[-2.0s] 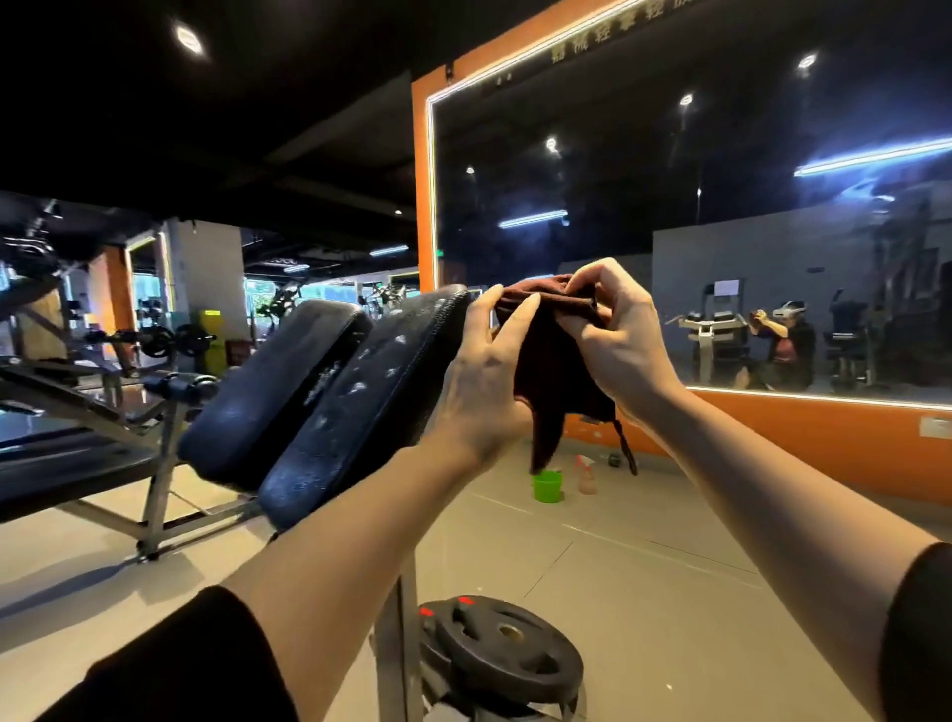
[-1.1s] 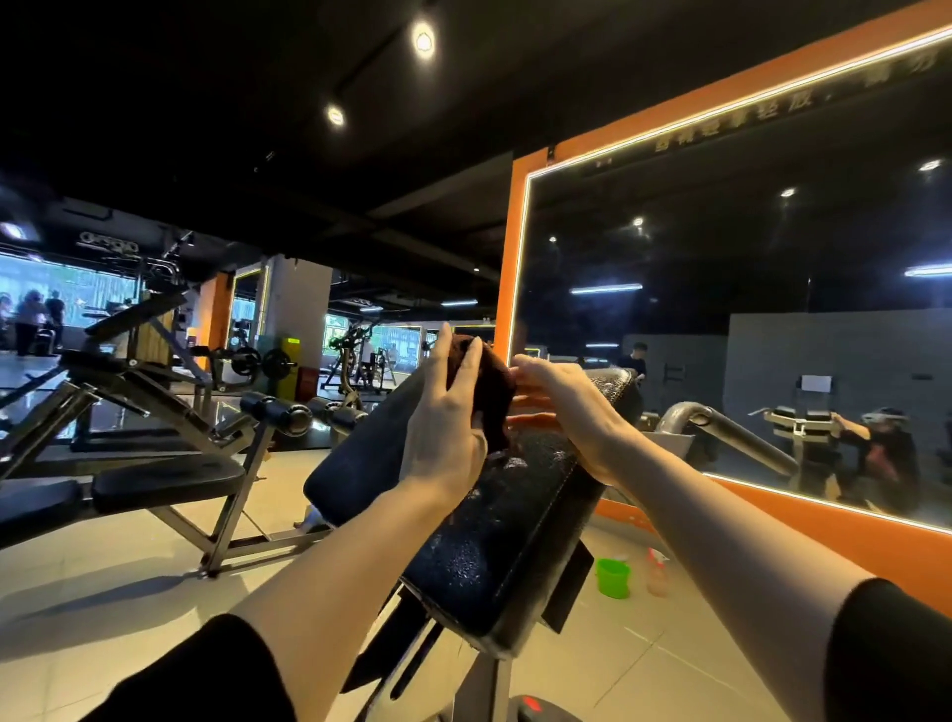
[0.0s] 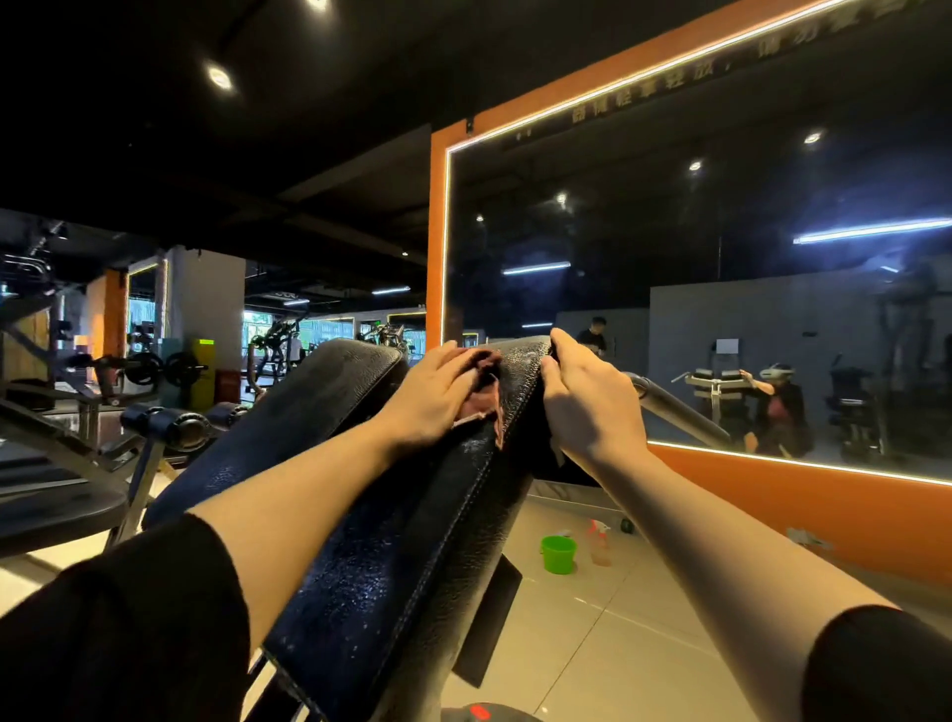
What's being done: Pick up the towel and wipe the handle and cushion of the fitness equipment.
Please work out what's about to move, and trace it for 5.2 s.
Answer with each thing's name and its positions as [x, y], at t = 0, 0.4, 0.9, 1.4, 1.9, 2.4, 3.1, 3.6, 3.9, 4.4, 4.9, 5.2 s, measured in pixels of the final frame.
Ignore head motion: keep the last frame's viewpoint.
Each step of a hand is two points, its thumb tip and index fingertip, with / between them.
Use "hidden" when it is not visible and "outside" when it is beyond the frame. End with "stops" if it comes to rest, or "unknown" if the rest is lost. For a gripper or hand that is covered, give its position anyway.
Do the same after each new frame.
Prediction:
dark reddish-brown towel: [479, 390] [497, 390] [470, 384] [462, 389] [509, 389] [526, 381] [453, 391] [436, 386] [490, 387] [501, 379] [454, 382] [509, 401]
left hand: [476, 372]/[487, 352] [490, 370]/[500, 347] [468, 372]/[478, 348] [467, 370]/[479, 347] [504, 372]/[519, 340] [516, 361]/[530, 329] [452, 387]/[469, 356] [448, 392]/[460, 355] [485, 391]/[507, 354] [477, 381]/[498, 356] [458, 395]/[475, 355] [490, 399]/[520, 359]
right hand: [549, 346]/[543, 343] [550, 351]/[545, 363] [547, 354]/[545, 361] [550, 353]/[544, 350] [548, 356]/[542, 352] [543, 356]/[537, 351] [540, 359]/[541, 342] [538, 358]/[540, 340] [535, 358]/[534, 345] [538, 359]/[534, 344] [535, 359]/[534, 357] [536, 361]/[537, 351]

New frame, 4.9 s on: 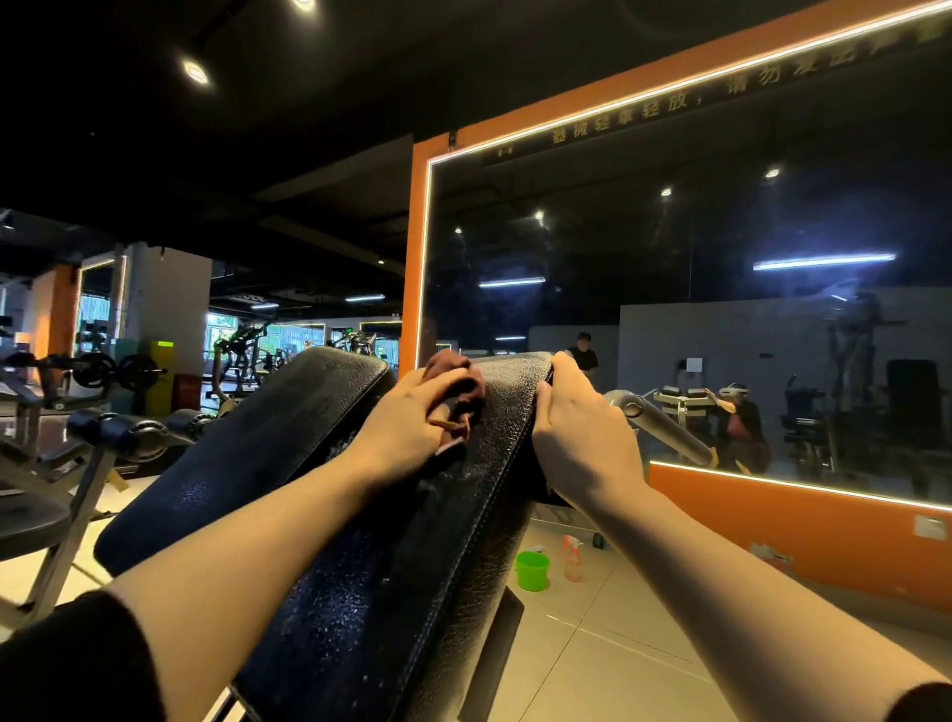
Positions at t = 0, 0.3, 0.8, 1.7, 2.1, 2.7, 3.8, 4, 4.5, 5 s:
dark reddish-brown towel: [452, 396] [513, 418] [488, 408] [469, 429] [471, 420] [477, 399] [465, 384] [525, 359] [497, 366] [503, 394]
left hand: [457, 410]/[474, 369] [494, 416]/[525, 375] [465, 416]/[503, 376] [449, 433]/[472, 386] [444, 422]/[468, 383] [479, 415]/[509, 373] [469, 385]/[482, 360] [528, 370]/[546, 347] [501, 377]/[517, 353] [497, 406]/[524, 373]
right hand: [542, 375]/[538, 373] [543, 378]/[541, 367] [538, 383]/[531, 367] [538, 394]/[547, 351] [535, 391]/[547, 345] [538, 395]/[546, 357] stops

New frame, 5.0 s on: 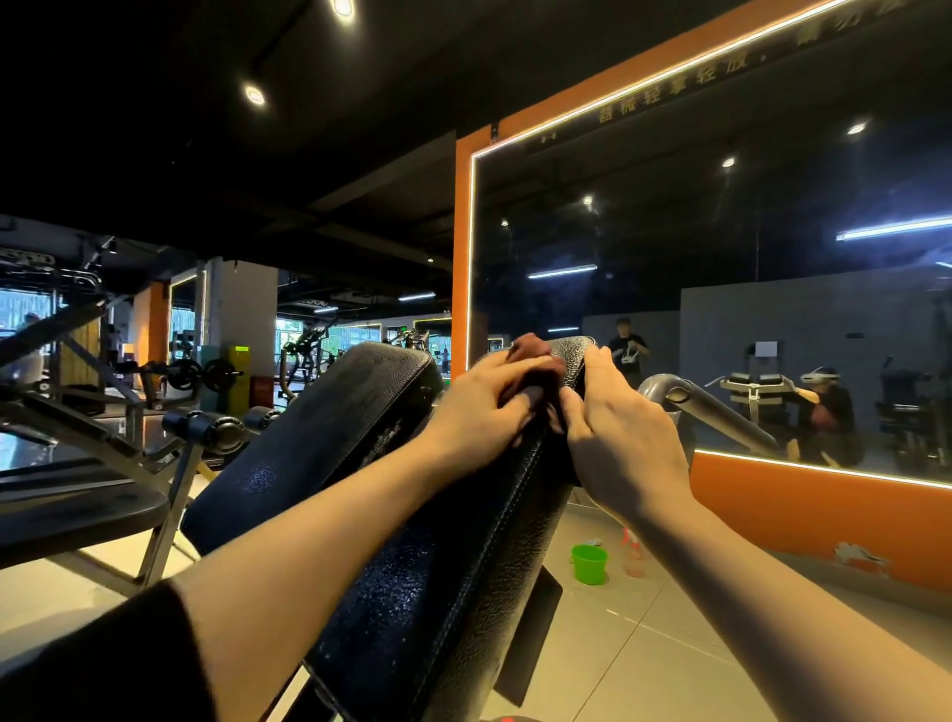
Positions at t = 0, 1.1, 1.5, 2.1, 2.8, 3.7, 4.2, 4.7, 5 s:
dark reddish-brown towel: [535, 380] [414, 468] [421, 482] [402, 564] [394, 594] [424, 582] [400, 509] [434, 492] [428, 482]
left hand: [530, 392]/[557, 359] [426, 489]/[453, 436] [424, 508]/[446, 454] [386, 599]/[420, 536] [403, 633]/[425, 557] [376, 605]/[413, 524] [389, 512]/[400, 456] [432, 510]/[442, 449] [414, 488]/[421, 437]
right hand: [565, 380]/[579, 343] [482, 488]/[498, 402] [482, 488]/[513, 412] [488, 488]/[516, 422] [492, 487]/[511, 428] [495, 491]/[510, 432] [495, 493]/[500, 441] stops

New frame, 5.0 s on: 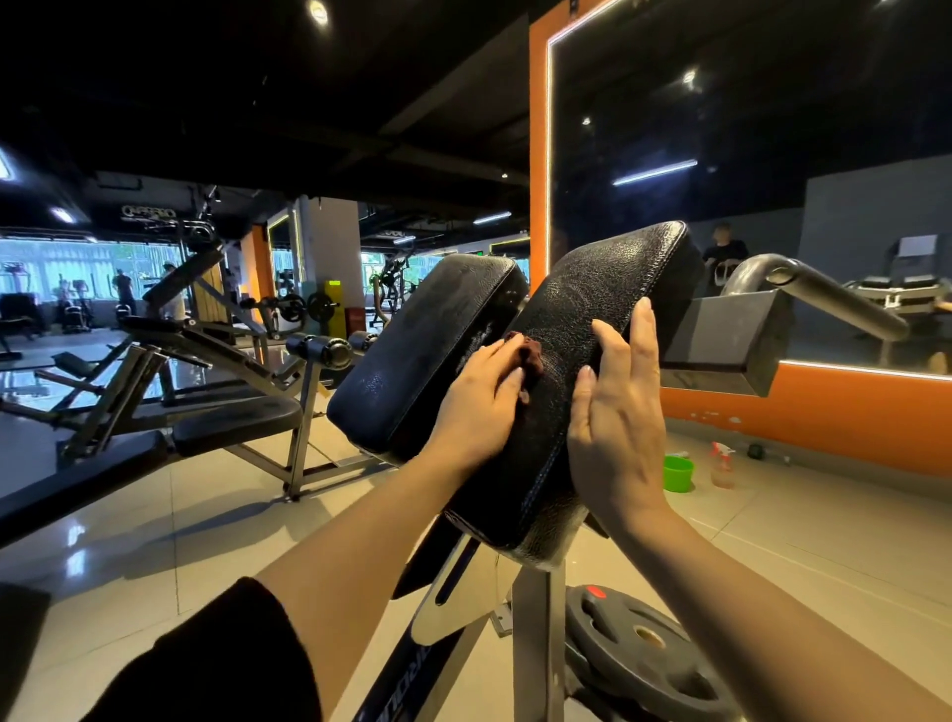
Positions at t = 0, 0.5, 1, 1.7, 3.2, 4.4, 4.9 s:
dark reddish-brown towel: [527, 363] [546, 359] [555, 366] [570, 346] [577, 298] [602, 284] [590, 275]
left hand: [516, 367]/[519, 326] [542, 379]/[548, 329] [540, 395]/[561, 340] [551, 374]/[567, 323] [564, 309]/[579, 269] [584, 303]/[609, 263] [573, 285]/[586, 252]
right hand: [589, 365]/[596, 321] [593, 366]/[593, 327] [592, 366]/[596, 326] [592, 368]/[601, 323] [635, 251]/[674, 208] [650, 256]/[674, 214] [664, 253]/[671, 229]

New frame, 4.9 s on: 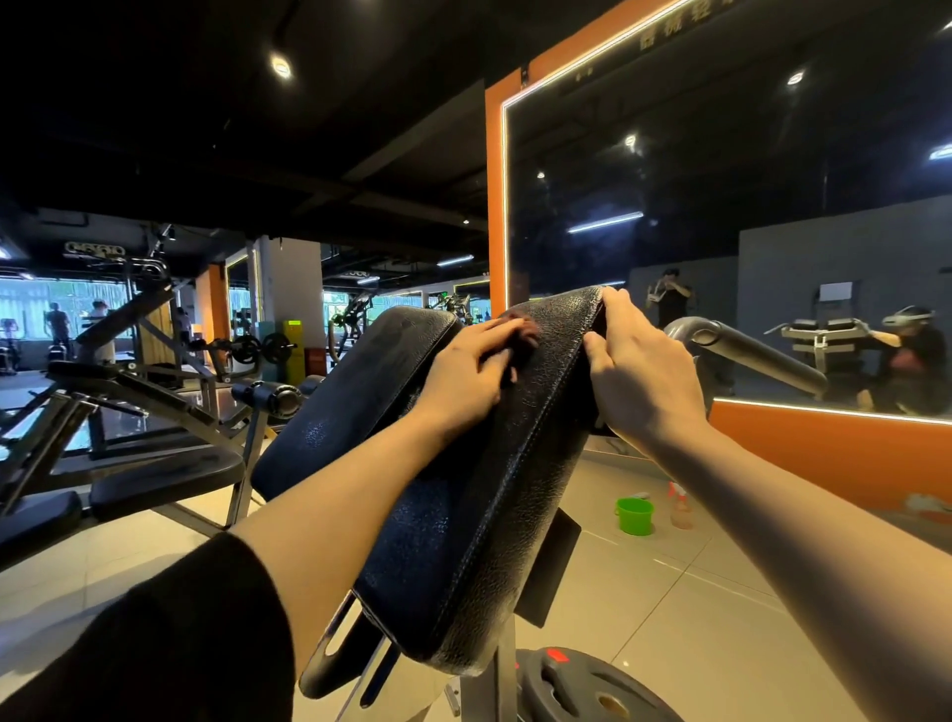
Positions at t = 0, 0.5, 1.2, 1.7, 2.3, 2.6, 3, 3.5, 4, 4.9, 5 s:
dark reddish-brown towel: [522, 338] [579, 314] [594, 296] [527, 311] [526, 314] [535, 322] [559, 323] [502, 350] [513, 384] [424, 450] [430, 454]
left hand: [505, 348]/[517, 314] [556, 343]/[583, 303] [560, 315]/[586, 283] [514, 313]/[525, 294] [515, 314]/[530, 297] [505, 335]/[524, 308] [529, 338]/[554, 301] [486, 363]/[501, 328] [495, 419]/[518, 364] [408, 469]/[425, 416] [425, 476]/[442, 424]
right hand: [589, 320]/[596, 294] [595, 322]/[594, 293] [600, 320]/[602, 284] [601, 315]/[633, 254] [595, 322]/[597, 311] [597, 323]/[600, 309] [595, 326]/[599, 304] [585, 332]/[596, 300] [535, 398]/[584, 329] [541, 399]/[584, 339] [534, 406]/[582, 347]

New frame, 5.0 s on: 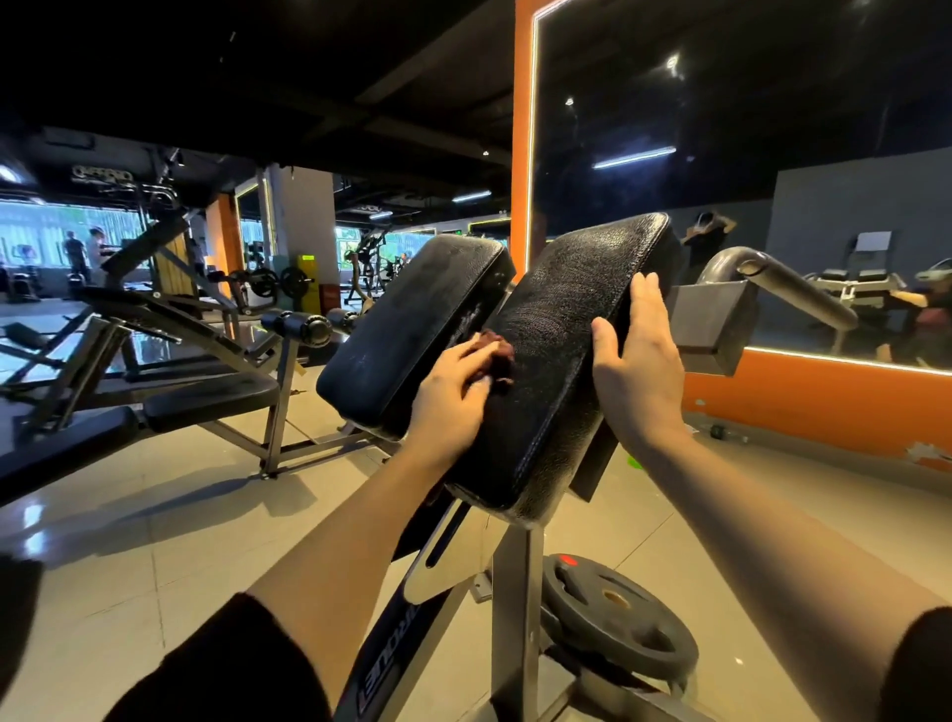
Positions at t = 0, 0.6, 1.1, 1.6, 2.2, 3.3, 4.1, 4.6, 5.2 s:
dark reddish-brown towel: [497, 360] [517, 424] [470, 403] [521, 401] [571, 305] [599, 226] [570, 240] [641, 218] [593, 234]
left hand: [492, 379]/[507, 335] [478, 437]/[501, 390] [472, 410]/[485, 386] [516, 413]/[538, 380] [562, 322]/[576, 293] [598, 220]/[610, 215] [569, 241]/[578, 234] [622, 234]/[640, 218] [594, 250]/[607, 231]
right hand: [595, 320]/[641, 268] [563, 381]/[607, 324] [566, 381]/[607, 327] [568, 377]/[600, 326] [635, 238]/[663, 231] [666, 241]/[655, 240] stops

